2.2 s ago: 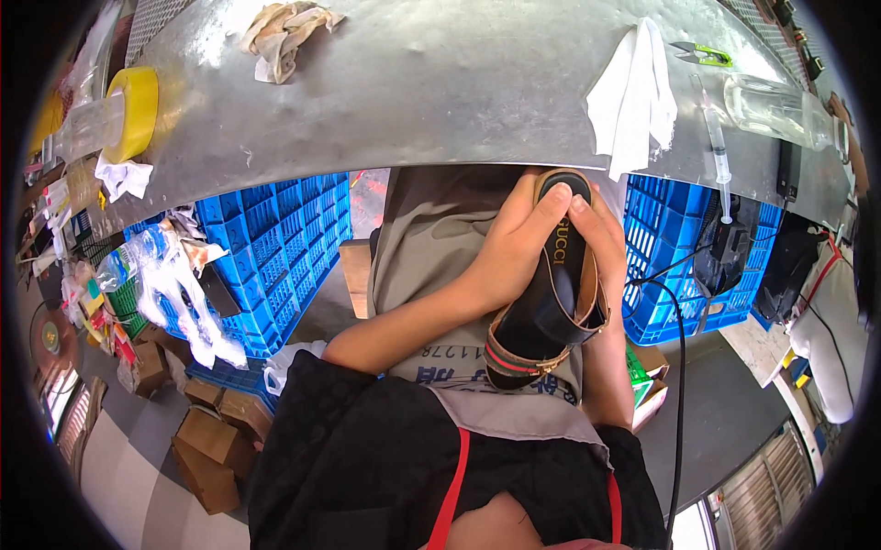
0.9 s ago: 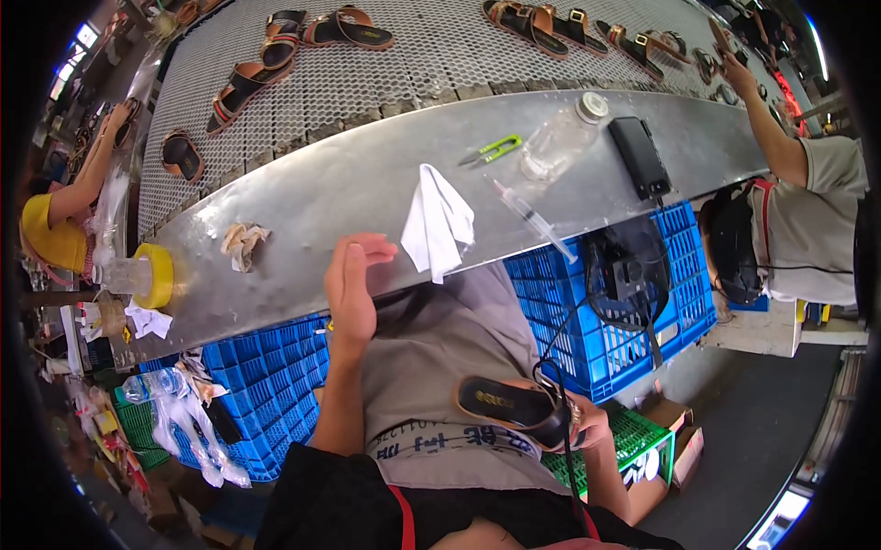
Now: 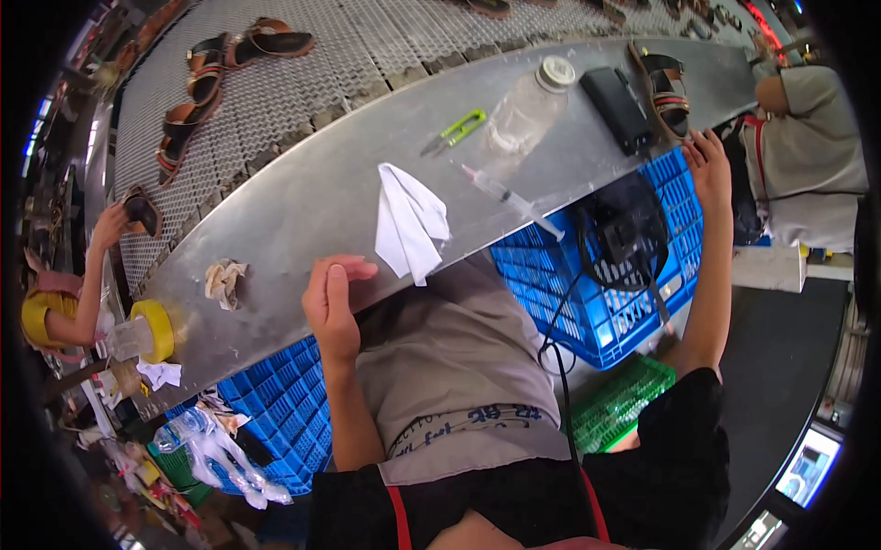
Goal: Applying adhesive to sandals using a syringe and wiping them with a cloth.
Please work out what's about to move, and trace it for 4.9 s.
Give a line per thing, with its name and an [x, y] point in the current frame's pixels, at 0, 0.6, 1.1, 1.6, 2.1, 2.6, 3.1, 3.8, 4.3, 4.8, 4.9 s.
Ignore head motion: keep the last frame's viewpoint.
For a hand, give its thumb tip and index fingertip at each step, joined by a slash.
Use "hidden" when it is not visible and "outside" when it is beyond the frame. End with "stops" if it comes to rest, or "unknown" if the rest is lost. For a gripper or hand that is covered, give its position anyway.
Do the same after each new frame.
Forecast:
black sandal with striped strap: [268, 43] [268, 43] [268, 43] [268, 43] [268, 43] [268, 43] [222, 79] [185, 185] [275, 287] [267, 325] [259, 314]
green thread snips: [456, 132] [456, 132] [456, 132] [456, 132] [456, 132] [456, 132] [456, 132] [456, 132] [426, 140] [386, 151] [357, 192]
left hand: [335, 266]/[358, 261] [303, 274]/[331, 283] [350, 267]/[353, 284] [357, 264]/[359, 285] [367, 264]/[367, 274] [320, 148]/[331, 162] [240, 103]/[224, 80] [226, 205]/[201, 185] [303, 317]/[245, 293] [351, 326]/[313, 291] [342, 320]/[314, 293]
right hand: [707, 144]/[703, 130] [645, 365]/[634, 370] [634, 348]/[625, 352] [637, 336]/[629, 343] [625, 325]/[624, 340] [629, 295]/[623, 318] [634, 291]/[625, 316] [536, 229]/[540, 233] [466, 140]/[453, 127] [413, 145]/[412, 141] [387, 171]/[390, 164]

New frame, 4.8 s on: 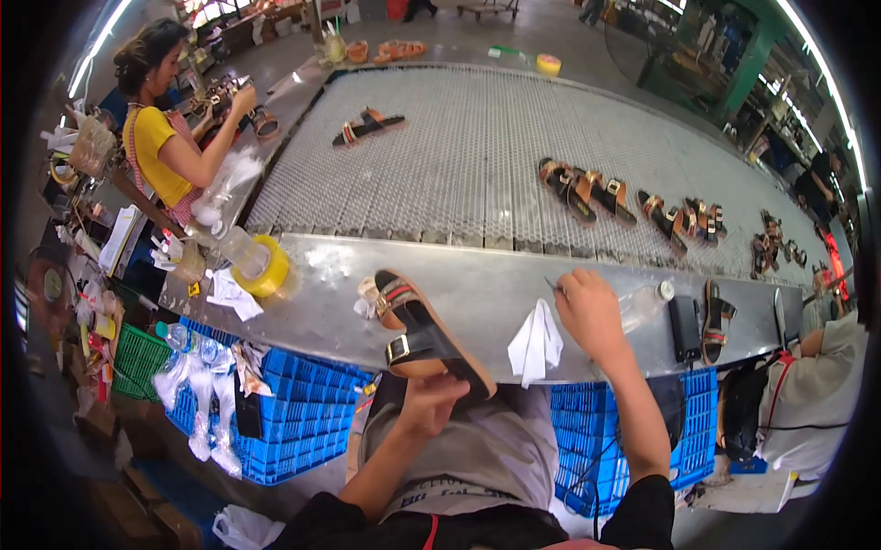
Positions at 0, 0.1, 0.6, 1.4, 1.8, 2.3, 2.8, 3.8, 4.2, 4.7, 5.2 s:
black sandal with striped strap: [428, 337] [431, 326] [493, 325] [509, 336] [513, 341] [511, 332] [508, 339] [514, 356] [518, 360] [520, 362] [522, 371]
green thread snips: [556, 289] [542, 300] [561, 362] [574, 381] [575, 380] [622, 383] [568, 386] [551, 382] [548, 382] [544, 385] [553, 393]
left hand: [463, 380]/[450, 342] [461, 372]/[452, 343] [482, 335]/[506, 356] [513, 354]/[524, 341] [508, 347]/[522, 342] [506, 356]/[513, 342] [503, 356]/[510, 339] [507, 375]/[522, 361] [510, 380]/[524, 365] [505, 355]/[524, 368] [508, 361]/[519, 383]
right hand: [567, 294]/[567, 292] [556, 300]/[559, 297] [558, 365]/[552, 366] [535, 380]/[549, 365] [535, 384]/[540, 376] [570, 395]/[581, 391] [532, 385]/[541, 378] [529, 392]/[543, 374] [523, 393]/[540, 371] [521, 398]/[533, 375] [528, 401]/[546, 381]

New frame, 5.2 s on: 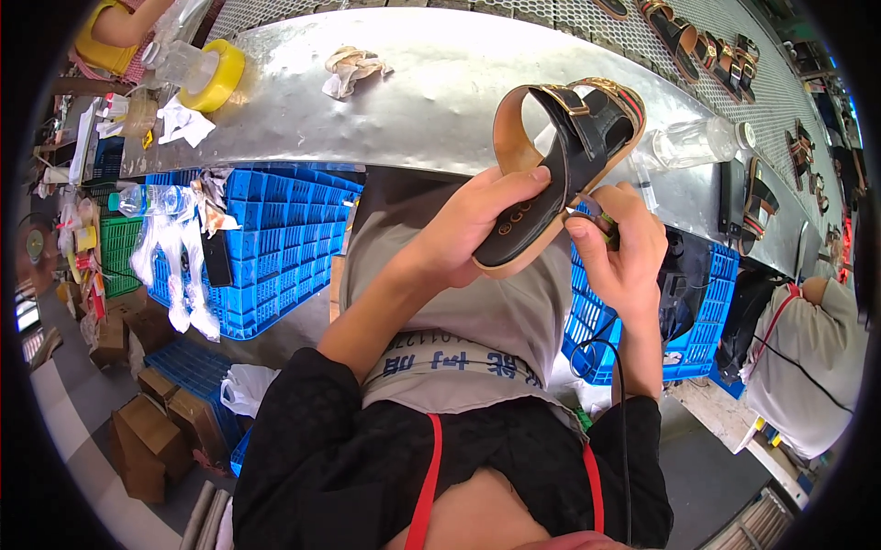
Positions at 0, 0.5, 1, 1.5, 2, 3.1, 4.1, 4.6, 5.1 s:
black sandal with striped strap: [563, 173] [564, 173] [561, 172] [557, 167] [556, 166] [556, 173] [551, 176] [549, 177] [524, 182]
green thread snips: [595, 219] [588, 211] [583, 208] [581, 205] [604, 222] [589, 214] [573, 210] [570, 208] [656, 157]
left hand: [538, 158]/[553, 194] [541, 159]/[556, 198] [538, 159]/[559, 185] [536, 160]/[560, 178] [536, 157]/[560, 175] [531, 159]/[549, 193] [532, 169]/[550, 192] [534, 170]/[553, 191] [499, 193]/[521, 189]
right hand: [562, 224]/[589, 199] [564, 222]/[584, 200] [562, 219]/[585, 201] [557, 215]/[583, 200] [561, 209]/[583, 198] [555, 215]/[582, 191] [551, 222]/[575, 196] [554, 219]/[576, 198] [636, 152]/[649, 147]

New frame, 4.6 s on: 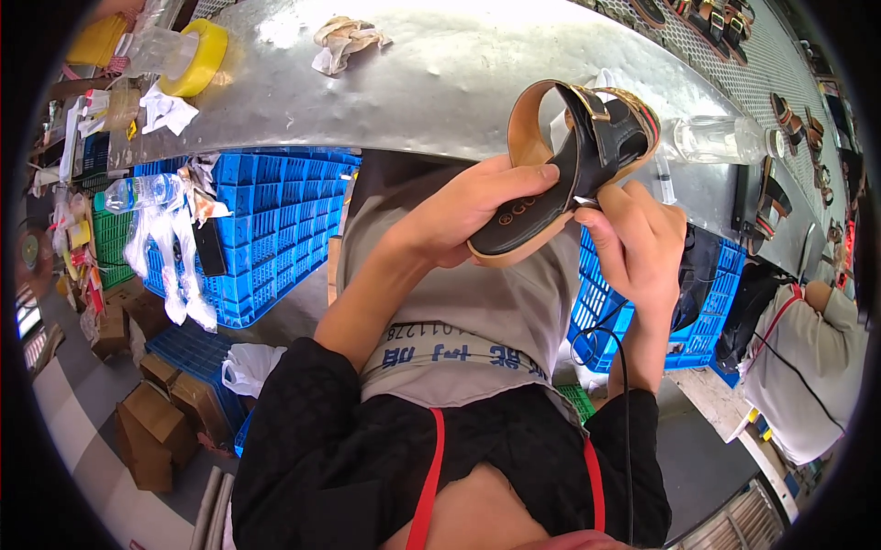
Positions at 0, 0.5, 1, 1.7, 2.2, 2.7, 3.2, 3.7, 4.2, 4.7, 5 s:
black sandal with striped strap: [569, 170] [542, 173] [493, 166] [534, 175] [525, 176] [491, 157] [499, 157] [477, 156] [475, 148] stops
green thread snips: [588, 203] [680, 153] [629, 107] [646, 68] [638, 81] stops
left hand: [553, 163]/[572, 185] [512, 185]/[534, 179] [442, 199]/[476, 181] [476, 233]/[488, 190] [442, 168]/[443, 121] [424, 33]/[430, 23] [467, 53]/[457, 25] [373, 86]/[379, 102] [365, 81]/[377, 67] [374, 81]/[389, 86] [378, 78]/[393, 87]
right hand: [572, 217]/[598, 196] [662, 147]/[674, 142] [625, 113]/[629, 87] [672, 80]/[680, 50] [645, 183]/[651, 148] [550, 273]/[570, 244] [545, 265]/[563, 239] [523, 206]/[525, 183] [514, 203]/[511, 188] [520, 205]/[513, 185] [523, 204]/[517, 186]

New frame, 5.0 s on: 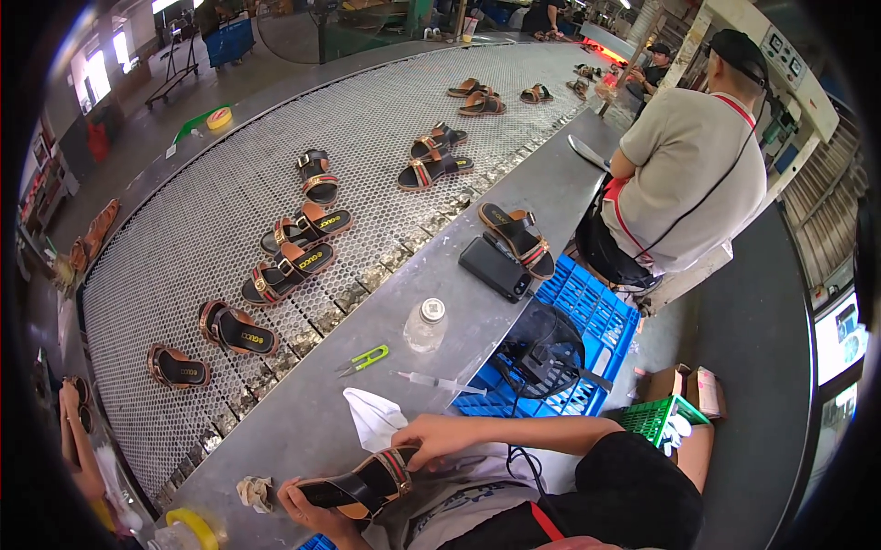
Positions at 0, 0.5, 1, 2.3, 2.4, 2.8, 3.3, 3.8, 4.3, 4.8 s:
black sandal with striped strap: [358, 485] [354, 485] [237, 384] [272, 264] [272, 265] [279, 262] [306, 243] [182, 253] [182, 253] hidden
black sandal with striped strap: [537, 94] [537, 94] [537, 94] [537, 94] [537, 94] [450, 144] [472, 114] [544, 240] outside outside
left hand: [287, 490]/[297, 484] [270, 487]/[282, 479] [225, 439]/[217, 425] [301, 291]/[281, 275] [303, 291]/[283, 275] [309, 284]/[287, 267] [317, 288]/[302, 264] [240, 302]/[257, 292] [414, 467]/[417, 404] [405, 489]/[390, 439]
right hand: [412, 468]/[401, 460] [565, 341]/[538, 307] [638, 237]/[618, 263] [505, 210]/[501, 207] [494, 193]/[492, 189] [486, 143]/[484, 145] [517, 124]/[513, 124] [594, 220]/[585, 186] [483, 463]/[454, 456] [458, 485]/[422, 468]

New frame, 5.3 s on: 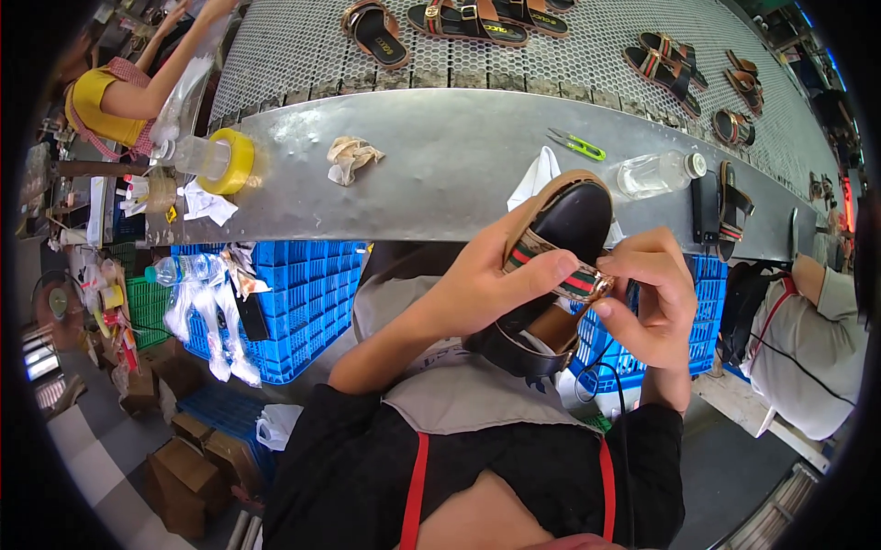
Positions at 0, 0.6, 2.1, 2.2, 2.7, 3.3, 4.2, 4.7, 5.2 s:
black sandal with striped strap: [548, 272] [544, 311] [444, 154] [454, 153] [450, 143] stops
white cloth: [535, 179] [535, 179] [536, 204] [541, 208] [545, 269] [524, 276] [520, 262] [538, 240] [570, 258]
left hand: [573, 262]/[580, 208] [561, 312]/[584, 249] [473, 197]/[465, 175] [492, 173]/[493, 147] [544, 285]/[537, 273] [517, 257]/[521, 249] [501, 226]/[500, 233] [505, 235]/[505, 227] [538, 254]/[536, 233]
right hand: [596, 304]/[606, 267] [619, 252]/[614, 231] [546, 163]/[557, 165] [558, 170]/[565, 172] [553, 270]/[560, 248] [560, 273]/[557, 263] [542, 258]/[518, 238] [560, 243]/[546, 224] [581, 251]/[560, 240]

